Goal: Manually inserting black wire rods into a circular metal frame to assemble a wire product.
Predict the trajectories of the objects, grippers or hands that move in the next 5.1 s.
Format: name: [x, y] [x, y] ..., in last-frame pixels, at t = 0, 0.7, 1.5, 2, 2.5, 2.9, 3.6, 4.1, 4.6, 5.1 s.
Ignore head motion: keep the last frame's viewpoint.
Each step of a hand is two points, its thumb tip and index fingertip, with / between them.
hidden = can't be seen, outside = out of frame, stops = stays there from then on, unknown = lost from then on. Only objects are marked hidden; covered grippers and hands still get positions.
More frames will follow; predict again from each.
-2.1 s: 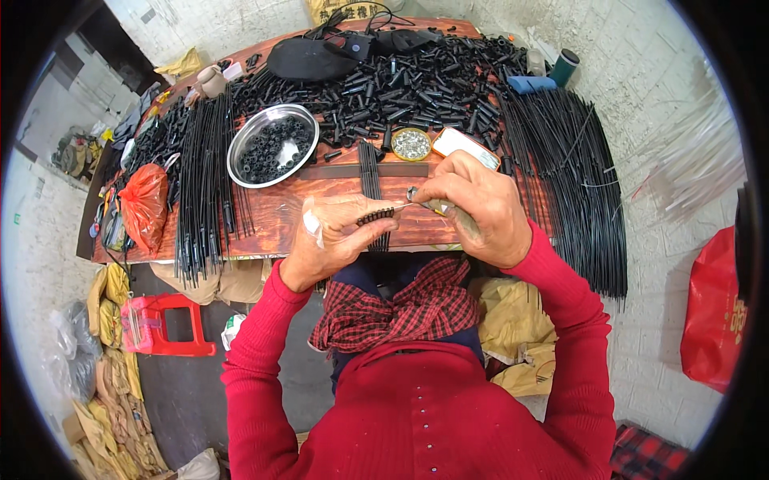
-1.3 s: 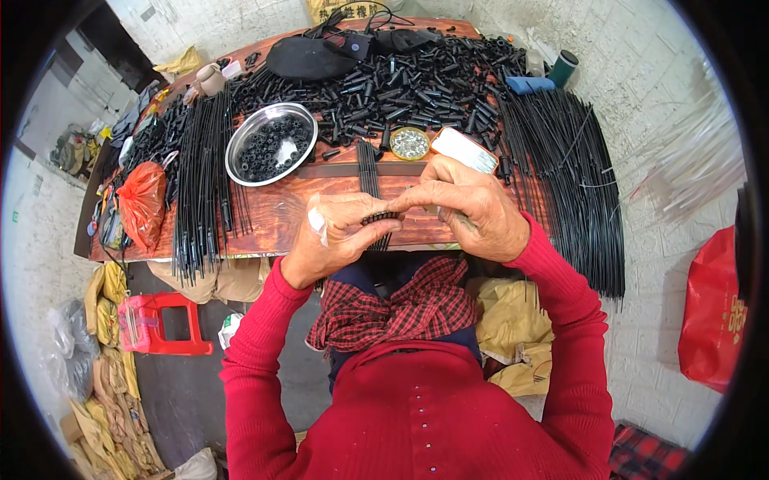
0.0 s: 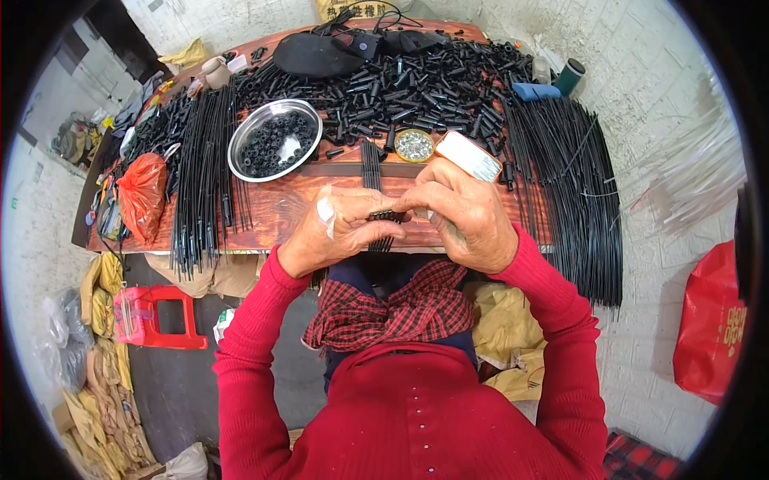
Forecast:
bundle of black wire ribs: [377, 198] [378, 198] [379, 196] [372, 195] [369, 199] [373, 200] [375, 220] [353, 218] [346, 227] [343, 228]
long thin silver wire: [405, 210] [389, 205] [372, 198] [352, 224] [331, 251] [322, 252] [355, 284] [304, 295] [297, 322] [281, 320]
left hand: [401, 234]/[404, 209] [396, 235]/[399, 204] [395, 226]/[398, 204] [396, 258]/[405, 233] [388, 241]/[389, 204] [389, 240]/[387, 199] [388, 245]/[386, 200] [371, 254]/[365, 199] [340, 231]/[357, 204] [338, 232]/[351, 203]
right hand: [437, 210]/[408, 201] [426, 208]/[404, 197] [404, 214]/[383, 187] [389, 227]/[382, 211] [366, 249]/[350, 233] [357, 253]/[336, 240] [427, 230]/[409, 177] [467, 159]/[468, 155] [475, 158]/[475, 156] [472, 154]/[470, 151]

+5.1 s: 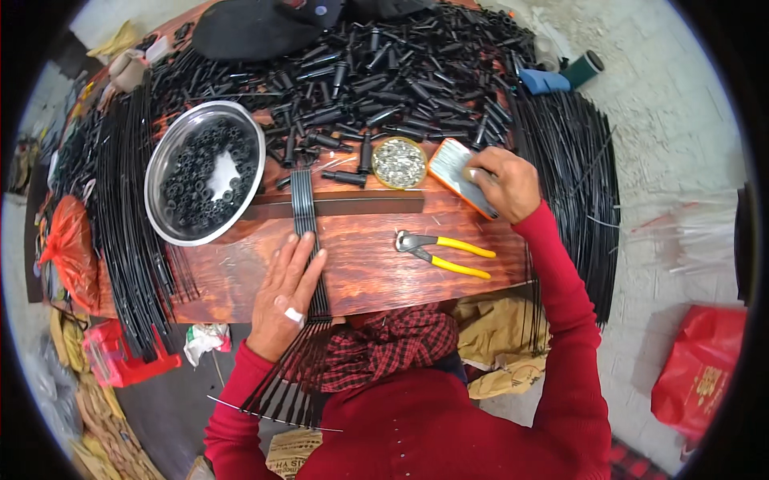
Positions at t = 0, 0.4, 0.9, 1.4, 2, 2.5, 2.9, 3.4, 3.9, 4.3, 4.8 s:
bundle of black wire ribs: [316, 286] [319, 285] [320, 286] [320, 288] [320, 290] [320, 291] [321, 292] [321, 294] [320, 295] [318, 286] [327, 310]
long thin silver wire: [273, 419] [279, 403] [287, 398] [298, 399] [295, 411] [286, 421] [287, 422] [289, 423] [288, 420] [280, 393] [300, 431]
thin silver wire: hidden hidden [333, 158] [324, 145] [320, 165] [316, 164] [313, 166] [307, 166] [305, 166] [304, 171] hidden
left hand: [310, 288]/[322, 250] [309, 286]/[326, 250] [337, 300]/[325, 249] [311, 286]/[328, 249] stops
right hand: [480, 173]/[476, 168] [462, 165]/[458, 155] [353, 165]/[355, 158] [345, 145]/[345, 140] [344, 167]/[329, 159] [344, 165]/[327, 159] [332, 167]/[325, 159] [328, 165]/[314, 153] [329, 167]/[315, 150] [354, 330]/[313, 302] [336, 366]/[337, 363]

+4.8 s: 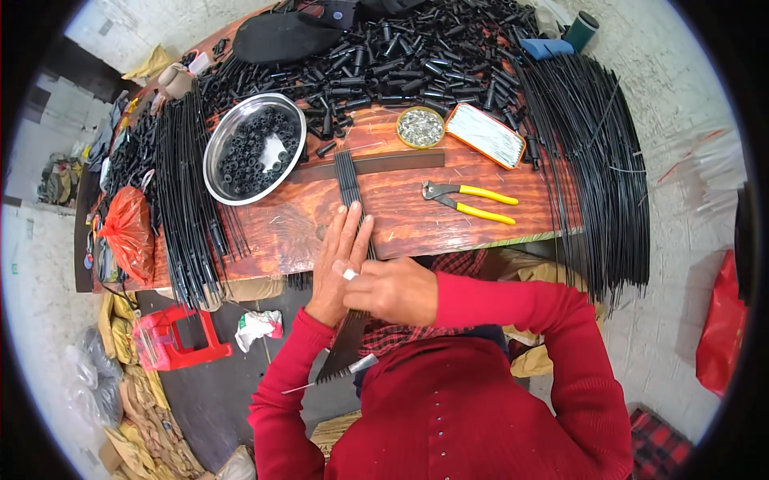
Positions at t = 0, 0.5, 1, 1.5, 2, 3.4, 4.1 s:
long thin silver wire: [329, 378] [345, 352] [333, 325] [328, 345] [322, 353] [351, 409] hidden
left hand: [366, 258]/[370, 217] [372, 259]/[378, 220] [378, 271]/[382, 230] [370, 264]/[376, 239] [365, 264]/[374, 231] [385, 278]/[371, 231] unknown
right hand: [368, 309]/[368, 305] [380, 302]/[366, 291] [377, 302]/[352, 280] [368, 300]/[358, 291] [363, 301]/[357, 293] [475, 126]/[472, 122] [388, 144]/[362, 144]

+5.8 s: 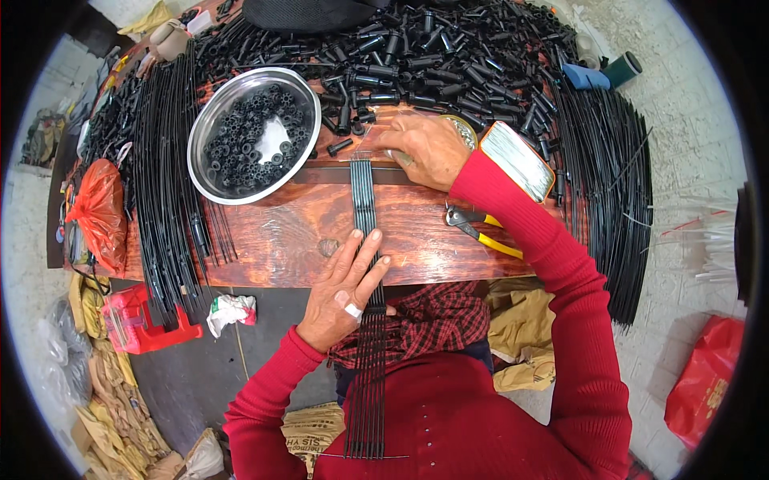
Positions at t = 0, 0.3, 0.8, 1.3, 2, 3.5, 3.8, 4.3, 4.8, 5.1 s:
bundle of black wire ribs: hidden [372, 304] [373, 305] [373, 305] [371, 298] [428, 263] [487, 292] [471, 324] [461, 311] [443, 373]
long thin silver wire: hidden [363, 458] [363, 458] [365, 454] [352, 425] hidden hidden hidden hidden hidden
thin silver wire: [364, 154] [363, 152] [362, 152] [363, 152] [363, 147] hidden hidden hidden [380, 395] [365, 396]
right hand: [395, 150]/[372, 144] [390, 152]/[377, 144] [390, 149]/[377, 143] [390, 147]/[379, 140] [390, 150]/[384, 134] [437, 396]/[432, 366] [595, 412]/[578, 374] [548, 237]/[528, 222] [548, 340]/[550, 319] [445, 399]/[447, 370]

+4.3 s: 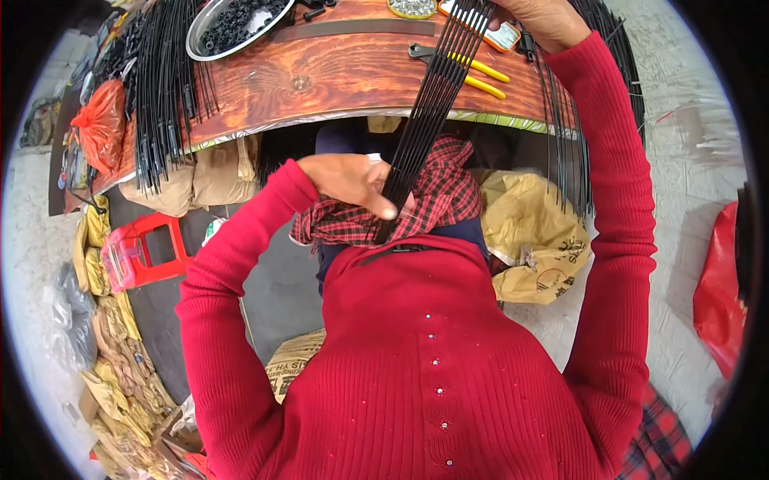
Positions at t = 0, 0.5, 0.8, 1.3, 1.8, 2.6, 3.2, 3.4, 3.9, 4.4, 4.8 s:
bundle of black wire ribs: [430, 114] [424, 116] [414, 198] [411, 212] [385, 150] [377, 68] [377, 59] [396, 57] [415, 54] [432, 68] [435, 257]
thin silver wire: hidden [352, 228] [336, 235] [338, 239] [312, 114] [360, 29] [356, 22] [384, 17] [365, 26] [394, 66] [411, 92]
thin silver wire: hidden [343, 230] [327, 235] [330, 239] [304, 112] [354, 22] [357, 11] [381, 6] [364, 19] outside [408, 85]
left hand: [388, 216]/[411, 206] [361, 211]/[362, 211] [350, 243]/[356, 244] [351, 246]/[353, 245] [310, 269]/[345, 238] [381, 37]/[408, 43] [380, 16]/[397, 31] [404, 18]/[425, 36] [421, 18]/[439, 35] [400, 15]/[431, 17] [423, 93]/[438, 104]
right hand: outside [519, 113]/[519, 106] [416, 221]/[419, 197] [408, 219]/[424, 227] [396, 158]/[405, 173] [385, 106]/[373, 110] [429, 72]/[407, 47] outside outside outside [550, 266]/[497, 229]

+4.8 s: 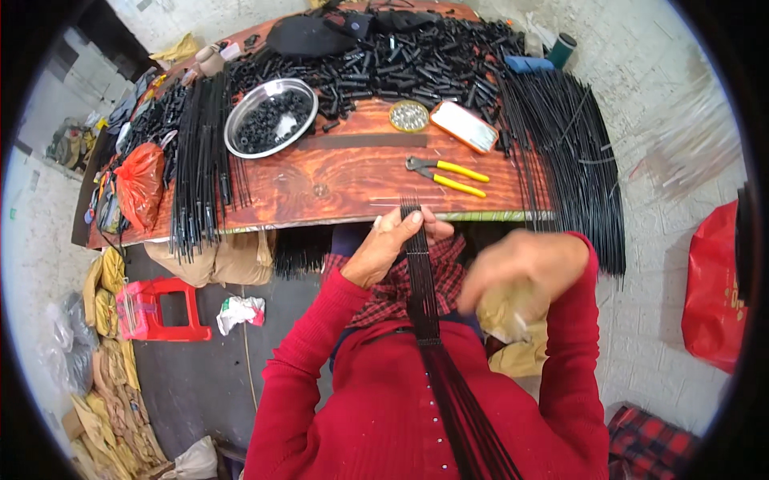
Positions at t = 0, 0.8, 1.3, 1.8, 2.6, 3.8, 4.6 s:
bundle of black wire ribs: [428, 336] [427, 331] [428, 333] [429, 331] [428, 323] [429, 311] [433, 303]
thin silver wire: [404, 199] [410, 196] [419, 193] [420, 192] [421, 195] [417, 190] [423, 194]
left hand: [415, 207]/[428, 213] [381, 197]/[392, 190] [394, 200]/[398, 190] [395, 200]/[397, 191] [395, 201]/[398, 197] [363, 127]/[364, 121] [359, 93]/[358, 84]
right hand: [511, 331]/[468, 309] [405, 234]/[393, 246] [402, 237]/[389, 240] [414, 222]/[400, 225] [408, 228]/[400, 222] [414, 215]/[413, 221] [419, 211]/[417, 215]

